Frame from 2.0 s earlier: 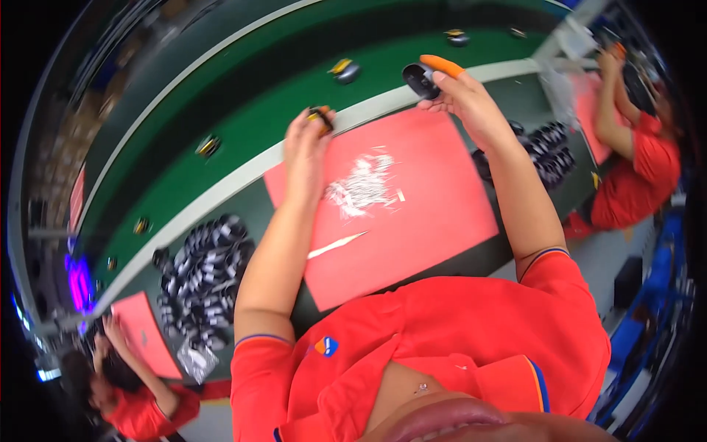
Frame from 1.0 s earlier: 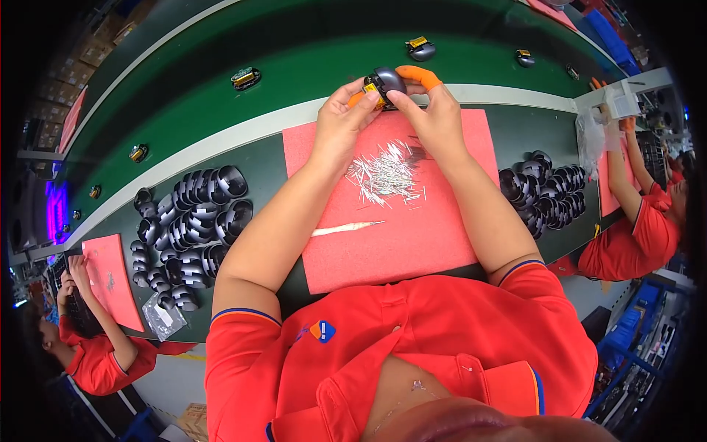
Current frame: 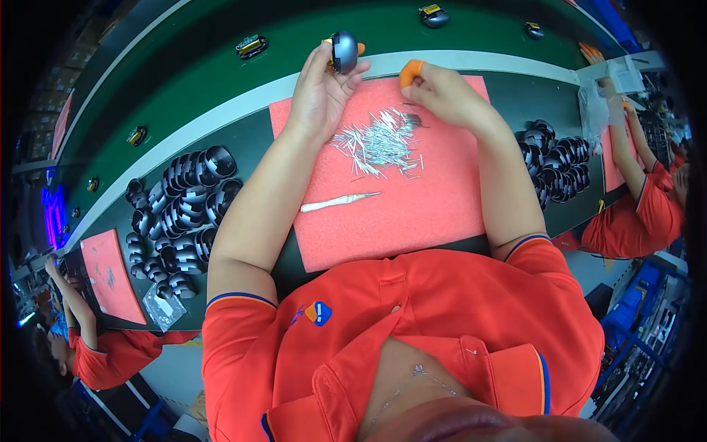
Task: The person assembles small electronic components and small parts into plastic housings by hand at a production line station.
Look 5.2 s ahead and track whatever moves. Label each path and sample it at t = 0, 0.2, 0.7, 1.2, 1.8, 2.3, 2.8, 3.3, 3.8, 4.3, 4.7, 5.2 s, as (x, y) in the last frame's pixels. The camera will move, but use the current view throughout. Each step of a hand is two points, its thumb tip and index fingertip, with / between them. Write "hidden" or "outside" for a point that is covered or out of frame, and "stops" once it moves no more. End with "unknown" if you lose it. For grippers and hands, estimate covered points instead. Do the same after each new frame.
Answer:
black mouse base with yellow battery: (334, 53) (353, 50) (369, 61) (367, 62) (355, 61) (394, 22) (409, 15) (424, 9) stops
dark gray mouse cover: (346, 52) (369, 53) (385, 66) (382, 65) (370, 65) (404, 29) (431, 16) stops
black mouse base with yellow battery: (251, 46) (251, 46) (251, 46) (251, 46) (251, 46) (251, 46) (314, 12) outside (370, 43) (357, 52) (347, 53) (354, 53)
dark gray mouse cover: hidden hidden hidden hidden hidden hidden hidden (587, 174) (448, 55) (380, 45) (377, 46) (371, 54)
left hand: (326, 42)/(345, 41) (362, 52)/(364, 40) (395, 79)/(379, 48) (394, 81)/(378, 53) (381, 75)/(365, 48) (393, 42)/(371, 15) (334, 10)/outside (307, 2)/outside (334, 46)/(343, 37) (363, 58)/(360, 46) (358, 59)/(358, 49) (357, 60)/(355, 46)
right hand: (409, 89)/(413, 84) (411, 63)/(407, 57) (401, 62)/(398, 55) (398, 64)/(395, 51) (385, 72)/(378, 53) (489, 46)/(477, 28) (606, 176)/(599, 174) (595, 172)/(589, 174) (474, 54)/(457, 42) (387, 56)/(394, 31) (381, 58)/(393, 34) (377, 67)/(390, 45)

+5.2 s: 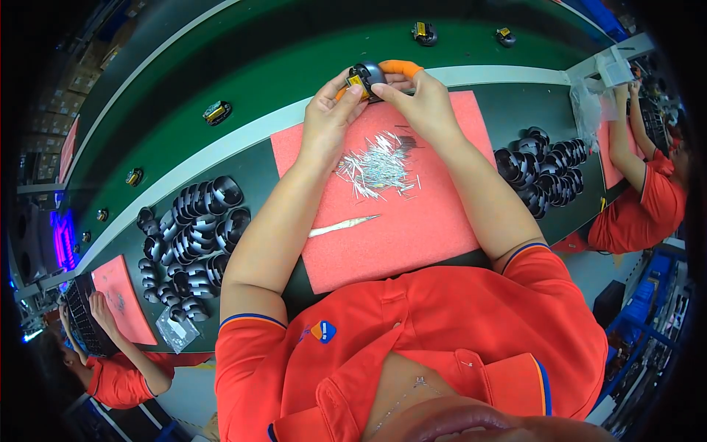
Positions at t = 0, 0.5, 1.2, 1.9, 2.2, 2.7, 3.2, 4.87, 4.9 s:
black mouse base with yellow battery: (359, 83) (334, 71) (349, 80) (362, 88) (358, 88) (349, 91) (352, 58) (418, 58) (418, 58)
dark gray mouse cover: (371, 77) (343, 67) (360, 81) (374, 96) (372, 93) (361, 95) (362, 62) (425, 68) (425, 68)
black mouse base with yellow battery: (217, 112) (217, 112) (217, 112) (217, 112) (217, 112) (217, 112) (217, 112) (290, 145) (291, 147)
left hand: (359, 84)/(356, 70) (323, 69)/(331, 65) (362, 86)/(354, 68) (385, 105)/(369, 78) (383, 102)/(368, 75) (372, 97)/(357, 74) (369, 73)/(344, 50) (319, 184)/(308, 159) (323, 185)/(313, 160)
right hand: (378, 90)/(388, 67) (403, 118)/(410, 110) (401, 87)/(399, 83) (388, 89)/(385, 78) (386, 89)/(379, 73) (375, 100)/(367, 78) (408, 72)/(408, 46) (580, 169)/(580, 169) (580, 170)/(580, 169)

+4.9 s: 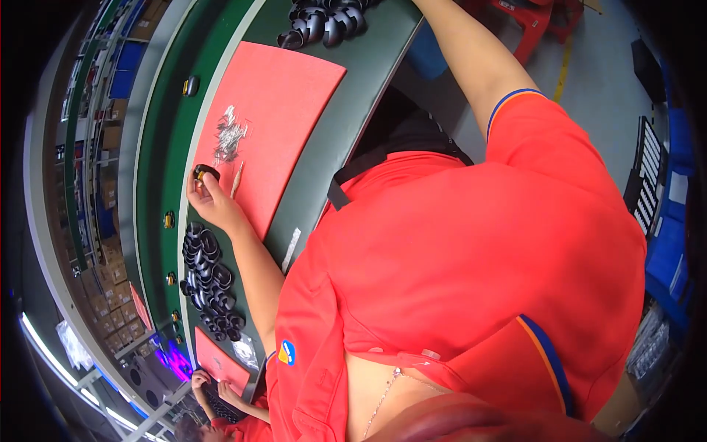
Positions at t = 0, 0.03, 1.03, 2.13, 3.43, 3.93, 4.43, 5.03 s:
black mouse base with yellow battery: (205, 173) (207, 174) (201, 176) (179, 108) (177, 114) stops
dark gray mouse cover: hidden hidden outside (209, 51) (195, 96) stops
left hand: (207, 177)/(196, 172) (209, 175)/(198, 170) (203, 173)/(190, 173) (181, 109)/(183, 104) (189, 108)/(192, 102) (192, 108)/(192, 105) stops
right hand: outside outside outside (207, 40)/(208, 36) (199, 99)/(194, 84) (202, 97)/(197, 79) (201, 99)/(201, 81) (203, 99)/(190, 82)

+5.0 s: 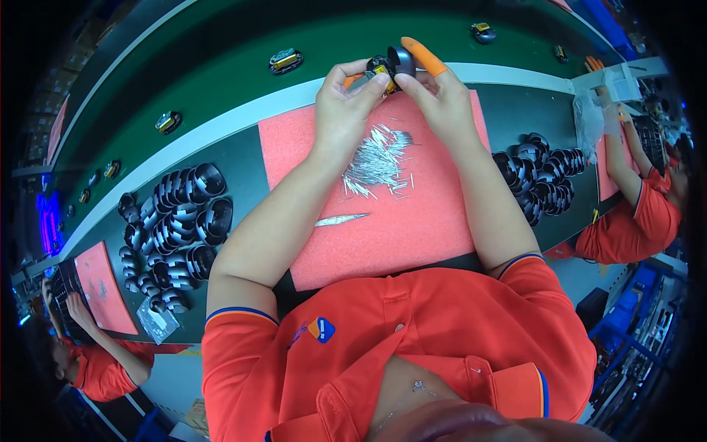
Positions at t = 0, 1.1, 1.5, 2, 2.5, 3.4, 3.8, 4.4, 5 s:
black mouse base with yellow battery: (380, 74) (386, 76) (389, 78) (390, 78) (389, 78) (389, 81) (390, 81) (415, 93) (326, 59)
dark gray mouse cover: (401, 64) (407, 63) (408, 65) (412, 66) (412, 65) (409, 69) (411, 68) (409, 56) (378, 196)
left hand: (384, 76)/(373, 66) (389, 75)/(376, 67) (391, 78)/(376, 69) (391, 77)/(380, 69) (390, 78)/(377, 69) (389, 78)/(382, 70) (391, 78)/(382, 68) (414, 108)/(414, 73) (309, 50)/(326, 42)
right hand: (397, 81)/(409, 43) (408, 74)/(411, 46) (408, 78)/(411, 49) (412, 79)/(416, 51) (407, 82)/(412, 49) (411, 80)/(410, 54) (416, 75)/(413, 50) (419, 68)/(418, 50) (396, 197)/(377, 175)

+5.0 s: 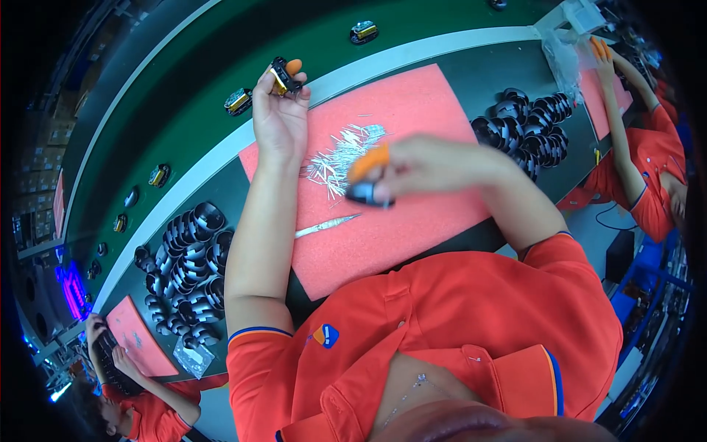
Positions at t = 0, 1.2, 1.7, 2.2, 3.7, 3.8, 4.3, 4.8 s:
black mouse base with yellow battery: (283, 77) (280, 78) (296, 84) (315, 69) (316, 93) (316, 94) (311, 98) (313, 90)
dark gray mouse cover: (369, 194) (355, 228) stops
black mouse base with yellow battery: (363, 32) (330, 82) (321, 119) stops
left hand: (264, 75)/(279, 62) (262, 75)/(277, 63) (277, 80)/(288, 67) (307, 64)/(312, 50) (319, 88)/(322, 76) (319, 89)/(321, 77) (315, 92)/(316, 77) (312, 73)/(306, 61)
right hand: (381, 193)/(360, 175) (354, 92)/(355, 66) (577, 82)/(569, 85) (571, 101)/(569, 106) (349, 84)/(351, 55) (347, 84)/(351, 55) (341, 91)/(351, 60) (335, 104)/(320, 45)

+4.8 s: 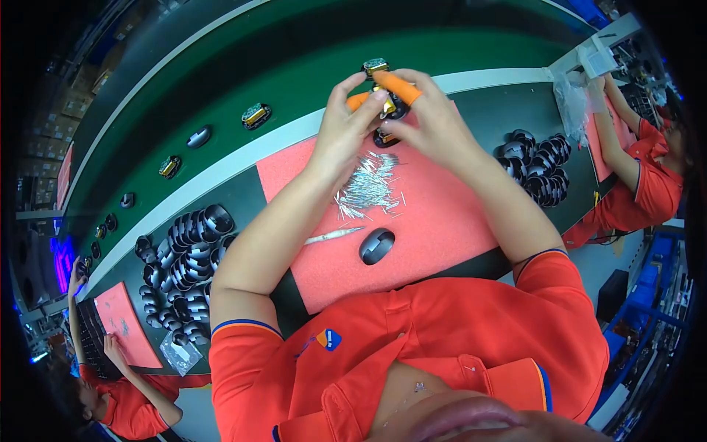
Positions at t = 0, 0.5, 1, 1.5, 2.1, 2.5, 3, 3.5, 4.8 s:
black mouse base with yellow battery: (386, 102) (426, 38) stops
dark gray mouse cover: (399, 105) (434, 42) stops
black mouse base with yellow battery: (376, 66) (370, 59) (297, 94) (306, 102) (302, 122) (277, 130) (270, 133) (335, 61) (264, 86)
dark gray mouse cover: hidden hidden hidden (562, 130) (326, 106) (298, 113) (279, 123) (345, 60) (272, 87)
black mouse base with yellow battery: (255, 115) (255, 115) (255, 115) (255, 115) (255, 115) (255, 115) (255, 115) hidden (218, 107)
left hand: (380, 89)/(365, 79) (368, 62)/(364, 44) (281, 88)/(298, 74) (296, 97)/(311, 86) (321, 117)/(325, 102) (303, 120)/(309, 105) (287, 123)/(295, 106) (289, 90)/(269, 64) (194, 123)/(201, 98)
right hand: (390, 121)/(389, 67) (423, 50)/(438, 19) (570, 126)/(571, 130) (569, 122)/(569, 125) (354, 112)/(361, 89) (322, 120)/(338, 93) (311, 131)/(330, 97) (345, 70)/(355, 32) (230, 95)/(240, 81)

